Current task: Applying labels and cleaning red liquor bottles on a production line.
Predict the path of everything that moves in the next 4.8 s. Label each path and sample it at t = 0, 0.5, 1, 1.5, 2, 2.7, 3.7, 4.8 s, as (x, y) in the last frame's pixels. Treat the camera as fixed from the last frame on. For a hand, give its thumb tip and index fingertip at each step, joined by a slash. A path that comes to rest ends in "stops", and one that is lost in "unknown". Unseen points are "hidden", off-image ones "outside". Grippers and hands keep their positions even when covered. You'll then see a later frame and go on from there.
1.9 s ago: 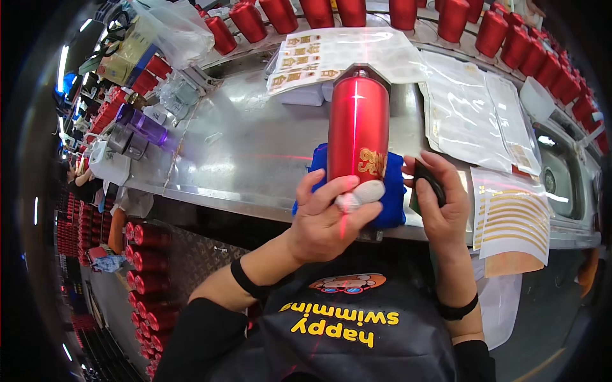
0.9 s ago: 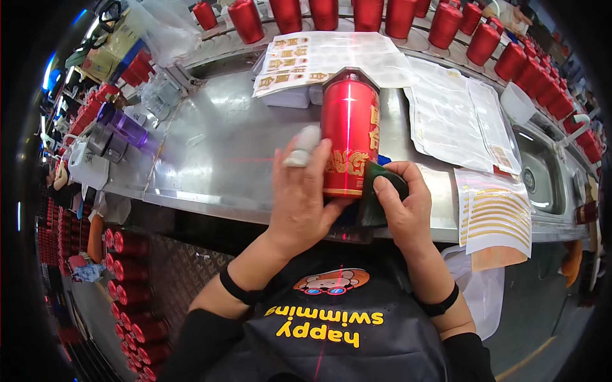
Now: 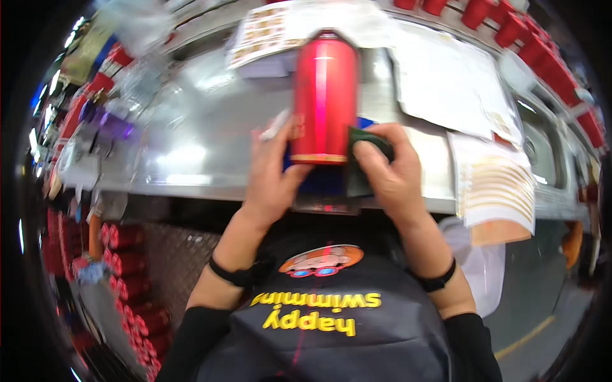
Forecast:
red liquor bottle: (325, 100) (317, 107) (314, 116) (334, 98) (334, 98) (332, 102) (329, 101) (335, 110)
dark green squeegee: (366, 158) hidden hidden hidden (391, 125) hidden hidden (373, 79)
small gold square-seal decal: hidden hidden (510, 124) (395, 102) (338, 129) (354, 105) (361, 78) (343, 96)
left hand: (320, 161)/(294, 112) (324, 167)/(289, 110) (322, 180)/(281, 118) (343, 146)/(330, 92) (322, 138)/(315, 134) (332, 169)/(298, 111) (308, 142)/(289, 94) (333, 90)/(306, 68)
right hand: (360, 147)/(363, 139) (512, 131)/(497, 112) (512, 123)/(516, 129) (418, 118)/(416, 107) (355, 122)/(363, 121) (369, 90)/(383, 83) (373, 68)/(383, 59) (343, 80)/(363, 58)

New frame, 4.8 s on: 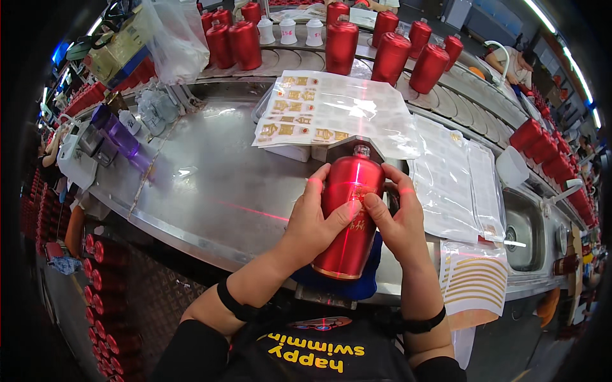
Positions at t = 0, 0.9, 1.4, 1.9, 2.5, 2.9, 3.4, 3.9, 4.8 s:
red liquor bottle: (349, 216) (349, 218) (349, 217) (350, 216) (347, 217) (349, 215) (343, 217) (342, 214) (282, 287)
dark green squeegee: (390, 197) (390, 197) (390, 198) (391, 198) (377, 169) (393, 176) hidden hidden hidden
small gold square-seal decal: (361, 206) (360, 206) (361, 206) (360, 205) (362, 205) (359, 205) (361, 201) (365, 199) (322, 276)
left hand: (354, 202)/(330, 166) (354, 196)/(329, 164) (352, 193)/(335, 167) (351, 187)/(336, 166) (354, 202)/(324, 150) (357, 288)/(369, 238) (337, 271)/(319, 216) (336, 272)/(322, 219) (279, 203)/(287, 196)
right hand: (365, 196)/(384, 168) (369, 196)/(382, 170) (368, 199)/(383, 170) (366, 199)/(383, 168) (369, 164)/(375, 149) (386, 187)/(390, 176) (355, 247)/(354, 237) (356, 217)/(352, 206) (371, 125)/(369, 115)

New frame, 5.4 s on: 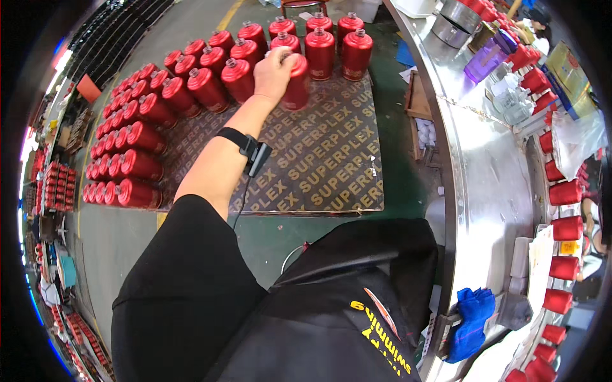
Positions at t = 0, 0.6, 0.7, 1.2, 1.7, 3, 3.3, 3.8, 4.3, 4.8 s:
red liquor bottle: (295, 81) (396, 122) stops
red liquor bottle: hidden (516, 366) (495, 352) (498, 324) (499, 324) (499, 323) (495, 323) (494, 319) (496, 321) (502, 323)
large gold Chinese-character decal: (533, 287) (533, 287) (533, 287) (533, 287) (518, 282) hidden (529, 319) (497, 368) (515, 362) (518, 351)
left hand: (298, 57)/(290, 51) (462, 240)/(493, 212) (461, 319)/(508, 313) (464, 333)/(508, 320) (467, 331)/(506, 325) (470, 330)/(506, 322) (464, 329)/(502, 321) (462, 326)/(510, 297) (461, 330)/(505, 304) (468, 336)/(513, 310)

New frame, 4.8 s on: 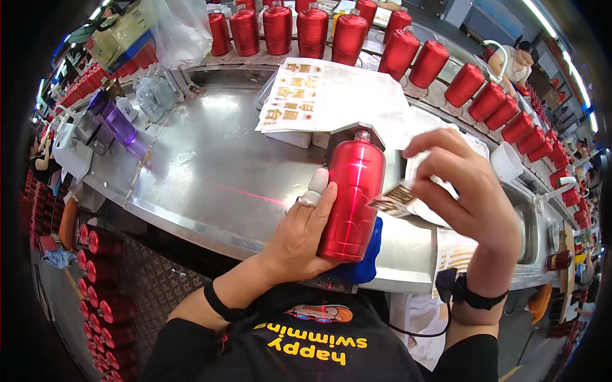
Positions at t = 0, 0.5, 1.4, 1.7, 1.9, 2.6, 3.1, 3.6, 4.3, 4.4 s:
large gold Chinese-character decal: (395, 198) (358, 190) (356, 190) (356, 189) (357, 187) (357, 187) (359, 188) (361, 189) stops
left hand: (348, 255)/(332, 182) (354, 201)/(332, 155) (351, 201)/(332, 155) (353, 203)/(331, 152) (337, 185)/(333, 155) (341, 189)/(333, 154) (352, 198)/(331, 150) unknown
right hand: (415, 188)/(426, 178) (363, 163)/(372, 156) (359, 161)/(371, 155) (367, 152)/(373, 143) (392, 163)/(390, 147) (369, 196)/(390, 161) (366, 198)/(387, 161) (370, 187)/(388, 159) (376, 163)/(383, 150) (374, 157)/(378, 148)

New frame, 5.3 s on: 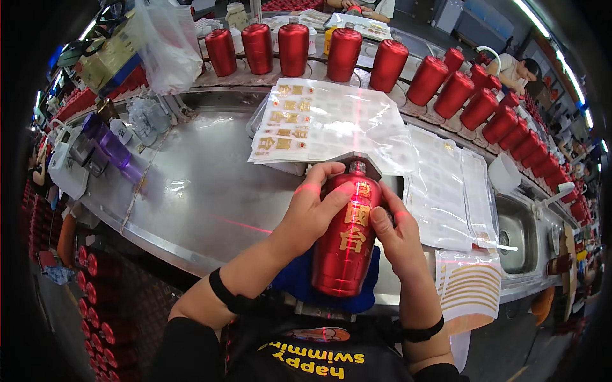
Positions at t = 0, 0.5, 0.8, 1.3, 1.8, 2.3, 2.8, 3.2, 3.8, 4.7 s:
dark green squeegee: hidden hidden hidden hidden hidden hidden hidden hidden (389, 228) (369, 206)
left hand: (348, 190)/(345, 169) (363, 240)/(371, 196) (352, 188)/(358, 159) (349, 186)/(339, 150) (353, 180)/(351, 165) (354, 180)/(349, 171) (349, 187)/(351, 167) (345, 193)/(348, 167) (350, 245)/(332, 177) (335, 201)/(340, 161)
right hand: (374, 207)/(378, 186) (366, 215)/(379, 184) (365, 217)/(379, 184) (376, 211)/(379, 188) unknown

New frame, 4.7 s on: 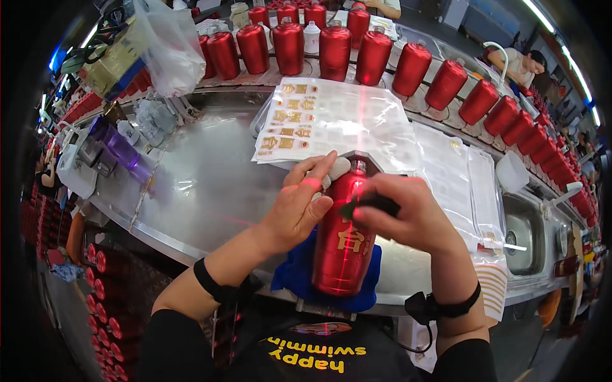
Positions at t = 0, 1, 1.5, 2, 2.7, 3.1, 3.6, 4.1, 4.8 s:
dark green squeegee: (369, 205) (376, 252) hidden hidden hidden hidden hidden (522, 338) hidden
large gold Chinese-character decal: (352, 227) (355, 216) (356, 217) (340, 219) (349, 217) stops
white cover sheet: (444, 180) (444, 180) (444, 180) (444, 180) (439, 196) (457, 184) (473, 156) (542, 306) hidden
left hand: (333, 199)/(340, 160) (336, 288)/(316, 227) (345, 274)/(360, 226) (336, 302)/(346, 269) (342, 293)/(354, 263) (340, 291)/(353, 260) (342, 290)/(354, 263) (328, 285)/(338, 238) (330, 284)/(330, 250)
right hand: (362, 214)/(363, 202) (367, 254)/(371, 242) (437, 234)/(433, 220) (480, 213)/(474, 203) (425, 238)/(434, 226) (482, 159)/(485, 158) (480, 158)/(480, 158) (539, 326)/(539, 317) (521, 293)/(522, 281)

